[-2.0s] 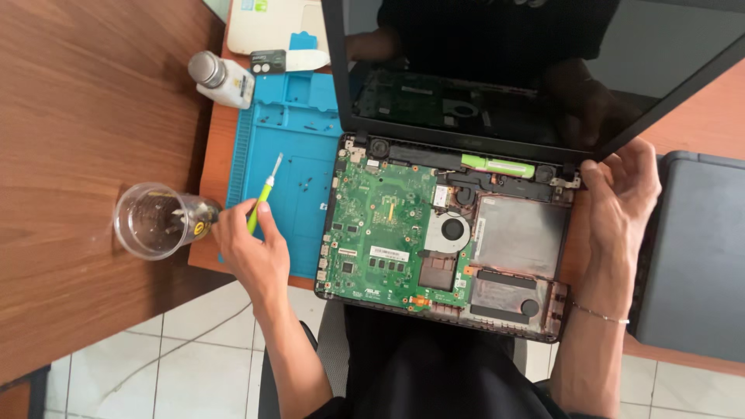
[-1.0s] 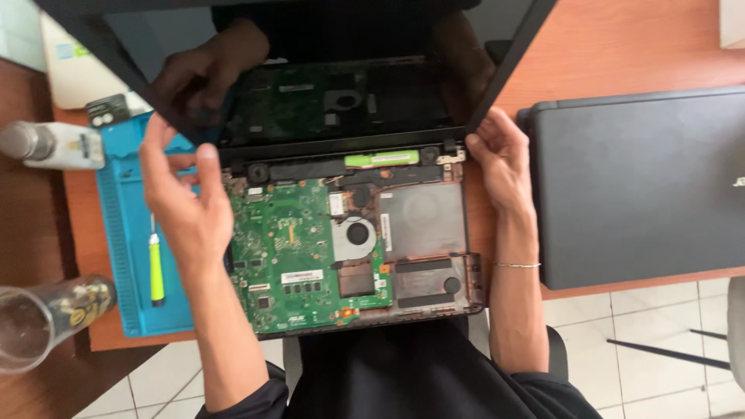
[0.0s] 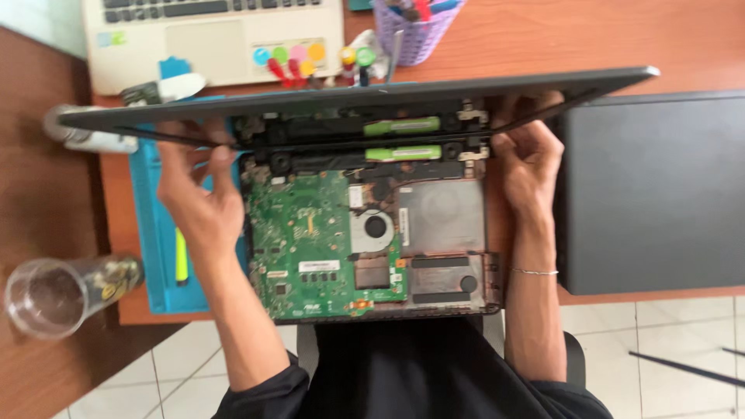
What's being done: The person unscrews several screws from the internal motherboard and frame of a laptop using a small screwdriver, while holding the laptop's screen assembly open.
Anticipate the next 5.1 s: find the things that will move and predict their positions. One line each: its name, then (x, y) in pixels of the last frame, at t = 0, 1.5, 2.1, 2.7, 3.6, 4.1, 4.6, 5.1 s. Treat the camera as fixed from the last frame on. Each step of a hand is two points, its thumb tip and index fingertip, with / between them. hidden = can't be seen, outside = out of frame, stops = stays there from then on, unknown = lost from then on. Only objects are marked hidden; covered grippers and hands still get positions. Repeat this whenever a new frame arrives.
green-handled screwdriver: (180, 247) (180, 247) (180, 247) (180, 247) (170, 242) (170, 231) (166, 230) (149, 223)
black laptop with exposed motherboard: (365, 165) (364, 178) (364, 177) (364, 179) (345, 173) stops
left hand: (220, 146)/(194, 121) (222, 134)/(210, 137) (224, 144)/(215, 144) (219, 143)/(211, 144) (169, 253)/(145, 244) (145, 253)/(139, 253) (140, 238)/(117, 230) (118, 220)/(102, 215)
right hand: (496, 138)/(501, 134) (493, 126)/(494, 140) (492, 127)/(494, 123) (498, 134)/(496, 143) (437, 161)/(448, 166) (276, 192)/(272, 182) (217, 210)/(208, 200) (200, 180)/(147, 157)

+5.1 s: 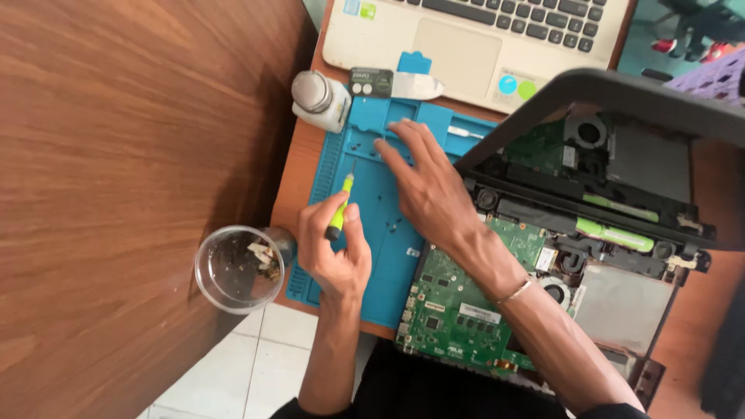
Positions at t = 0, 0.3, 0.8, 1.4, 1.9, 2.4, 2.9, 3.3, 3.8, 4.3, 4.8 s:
green-handled screwdriver: (343, 203) (342, 197) (342, 196) (339, 196) (345, 193) (349, 188) (350, 184) (366, 164) (385, 143) (380, 140) (375, 142)
left hand: (351, 201)/(340, 192) (345, 199)/(338, 191) (346, 201)/(338, 191) (345, 200)/(336, 188) (348, 199)/(339, 187) (353, 198)/(344, 184) (352, 198)/(342, 183) (358, 179)/(355, 161) (376, 142)/(381, 138) (372, 143)/(379, 135) (363, 141)/(373, 136)
right hand: (412, 179)/(381, 142) (406, 172)/(370, 133) (417, 170)/(375, 114) (415, 180)/(381, 120) (413, 204)/(410, 160) (424, 212)/(414, 155) (421, 204)/(405, 147) (428, 214)/(406, 152) (427, 217)/(410, 170) (429, 230)/(418, 183) (439, 203)/(447, 141)

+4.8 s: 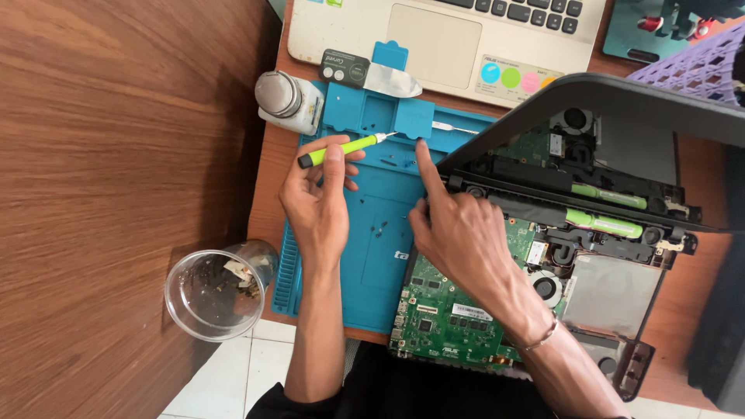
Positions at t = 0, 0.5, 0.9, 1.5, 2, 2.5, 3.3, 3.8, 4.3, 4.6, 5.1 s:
green-handled screwdriver: (349, 147) (350, 150) (342, 159) (339, 168) (353, 154) (361, 153) (362, 95) (364, 109) (350, 137) (345, 139) (342, 137)
left hand: (335, 147)/(346, 139) (333, 145)/(346, 144) (323, 153)/(333, 153) (317, 158)/(330, 161) (339, 155)/(348, 149) (352, 155)/(355, 147) (378, 85)/(364, 97) (363, 85)/(358, 98) (342, 111)/(341, 118) (334, 115)/(335, 123) (331, 116)/(337, 123)
right hand: (422, 207)/(427, 140) (428, 202)/(443, 124) (420, 206)/(427, 136) (403, 178)/(407, 172) (418, 195)/(419, 171) (418, 195)/(437, 126) (421, 198)/(443, 121) (422, 198)/(443, 122) (396, 185)/(404, 140) (393, 167)/(398, 161) (397, 192)/(415, 150)

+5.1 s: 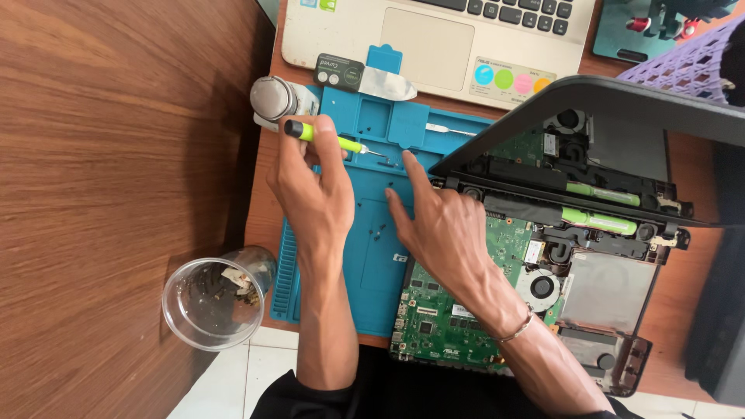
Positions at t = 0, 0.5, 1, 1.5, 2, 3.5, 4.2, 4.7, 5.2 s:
green-handled screwdriver: (335, 141) (356, 131) (369, 126) (364, 115) (326, 131) (321, 127) (319, 127) (313, 136) (314, 145)
left hand: (324, 121)/(330, 127) (357, 120)/(353, 122) (374, 114)/(367, 122) (364, 111)/(368, 110) (326, 119)/(323, 123) (317, 115)/(319, 118) (316, 118)/(320, 121) (299, 125)/(306, 129) (304, 126)/(310, 126)
right hand: (391, 195)/(408, 153) (403, 194)/(437, 124) (403, 201)/(432, 125) (407, 204)/(432, 127) (407, 206)/(427, 134) (404, 206)/(404, 160) (396, 201)/(394, 165) (390, 192)/(390, 173) (374, 169)/(383, 167)

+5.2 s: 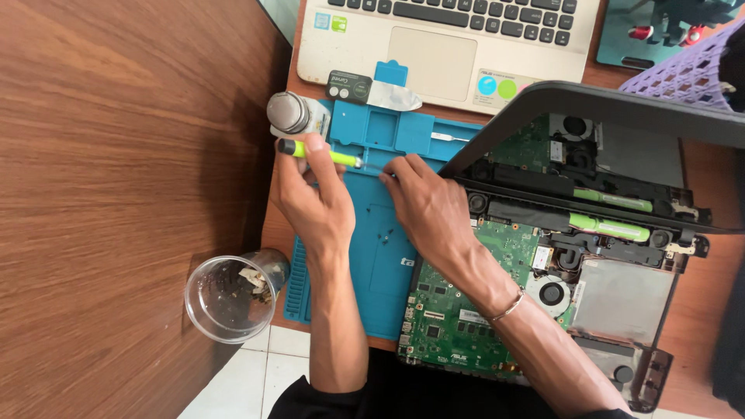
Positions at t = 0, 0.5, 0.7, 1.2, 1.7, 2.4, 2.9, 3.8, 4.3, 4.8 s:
green-handled screwdriver: (326, 156) (332, 142) (330, 142) (326, 153) (311, 160) (311, 161) (337, 175) (424, 272) (418, 217) (425, 211)
left hand: (316, 139)/(322, 139) (327, 131)/(330, 136) (326, 132)/(331, 136) (314, 137)/(324, 139) (299, 141)/(304, 152) (297, 141)/(304, 147) (323, 152)/(330, 155) (435, 274)/(429, 262) (431, 216)/(417, 212) (439, 208)/(425, 205)
right hand: (383, 178)/(391, 176) (387, 183)/(392, 159) (388, 184)/(393, 155) (382, 181)/(391, 150) (380, 172)/(385, 155) (373, 187)/(376, 161) (388, 200)/(393, 192) (461, 263)/(467, 238) (471, 257)/(470, 228) (463, 262)/(463, 226)

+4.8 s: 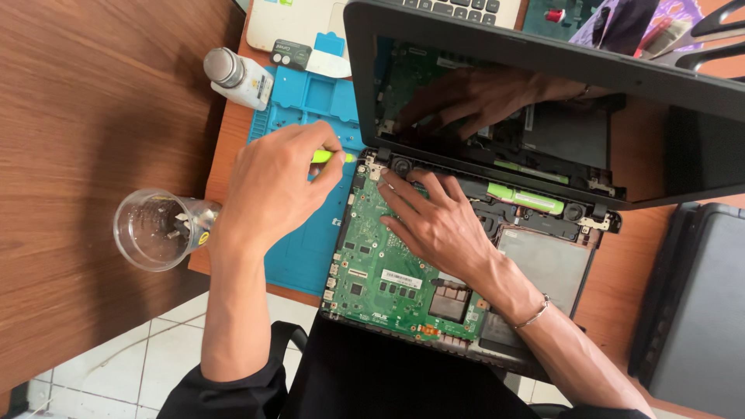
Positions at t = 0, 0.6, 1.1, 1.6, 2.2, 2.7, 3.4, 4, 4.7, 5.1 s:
left hand: (342, 155)/(330, 151) (360, 161)/(342, 147) (347, 162)/(361, 139) (351, 161)/(352, 145) (353, 159)/(358, 140) (362, 162)/(344, 144) (357, 162)/(360, 148) (355, 163)/(359, 145) (336, 163)/(335, 158) (349, 160)/(350, 145)

